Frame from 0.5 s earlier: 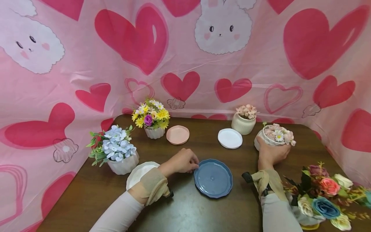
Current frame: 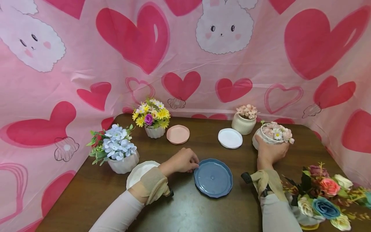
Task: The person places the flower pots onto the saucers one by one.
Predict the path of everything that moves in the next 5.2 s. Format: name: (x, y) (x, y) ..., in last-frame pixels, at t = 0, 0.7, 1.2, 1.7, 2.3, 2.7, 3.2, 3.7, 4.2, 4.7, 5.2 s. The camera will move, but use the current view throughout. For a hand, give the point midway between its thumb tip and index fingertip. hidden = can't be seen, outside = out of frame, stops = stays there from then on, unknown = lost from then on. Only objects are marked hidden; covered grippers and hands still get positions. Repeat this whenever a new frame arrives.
white faceted pot with pale pink roses and a daisy: (271, 137) (264, 134) (260, 136) (257, 137) (253, 139) (253, 139) (252, 140) (251, 141) (248, 143) (245, 144) (241, 146)
right hand: (275, 136) (267, 133) (262, 135) (258, 135) (255, 137) (254, 137) (253, 138) (252, 139) (249, 141) (247, 143) (241, 145)

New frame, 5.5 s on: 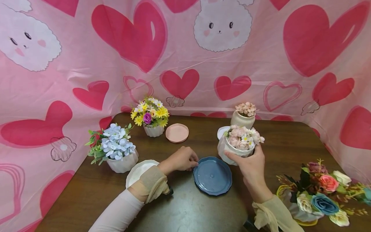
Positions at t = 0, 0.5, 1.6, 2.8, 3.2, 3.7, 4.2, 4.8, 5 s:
white faceted pot with pale pink roses and a daisy: (238, 145) (237, 147) (233, 152) (229, 155) (228, 156) (226, 158) (224, 160) (220, 164) (219, 165)
blue saucer: (213, 175) (212, 175) (213, 176) (212, 177) (212, 178) (211, 180) (210, 182) (207, 185) (207, 185)
right hand: (238, 144) (237, 147) (233, 152) (229, 155) (227, 156) (226, 158) (224, 161) (220, 165) (219, 166)

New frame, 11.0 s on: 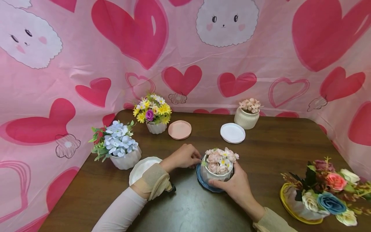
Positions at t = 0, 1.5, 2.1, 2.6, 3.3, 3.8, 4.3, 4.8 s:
white faceted pot with pale pink roses and a daisy: (218, 167) (218, 168) (218, 168) (218, 168) (228, 165) (244, 160) (256, 157) (264, 155)
blue saucer: (207, 186) (215, 187) (215, 188) (216, 188) (225, 185) (241, 179) (252, 174) (259, 173)
left hand: (201, 163) (201, 163) (201, 163) (201, 163) (211, 161) (226, 157) (237, 153) (244, 151)
right hand: (219, 169) (231, 192) (223, 203) (222, 206) (233, 203) (249, 197) (259, 194) (265, 192)

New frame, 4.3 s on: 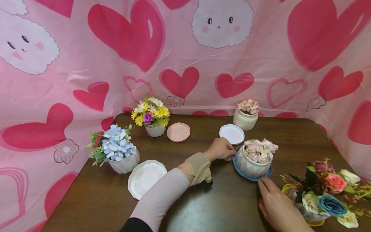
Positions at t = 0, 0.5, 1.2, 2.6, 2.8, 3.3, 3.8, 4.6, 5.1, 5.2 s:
white faceted pot with pale pink roses and a daisy: (256, 159) (263, 157) (270, 155) stops
blue saucer: (251, 177) (256, 175) (261, 172) (272, 175) stops
small white saucer: (232, 134) (232, 134) (232, 134) (228, 137) (223, 140) (213, 146) (210, 156) (204, 170) (202, 175) (201, 176)
left hand: (237, 155) (243, 153) (250, 151) (224, 146) (218, 148) (204, 152) (200, 158) (196, 165) stops
right hand: (259, 196) (265, 194) (272, 192) (231, 162) (229, 152) (234, 134) (238, 129) (247, 118) stops

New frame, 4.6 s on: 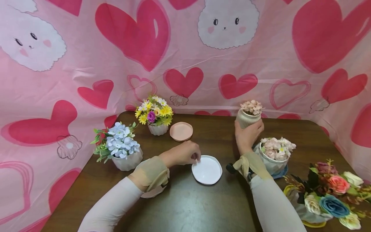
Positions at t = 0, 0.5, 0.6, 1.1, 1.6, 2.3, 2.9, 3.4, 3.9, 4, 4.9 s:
small white saucer: (207, 169) (205, 174) (204, 175) (202, 177) stops
cream ribbed pot with small peach flowers: (249, 116) (249, 115) (250, 115) (250, 114) (250, 113) (249, 113) (248, 111) (246, 111) (245, 111) (245, 111) (241, 109)
right hand: (250, 119) (250, 119) (250, 119) (250, 116) (250, 113) (250, 114) (249, 112) (248, 113) (247, 112) (247, 112) (243, 110)

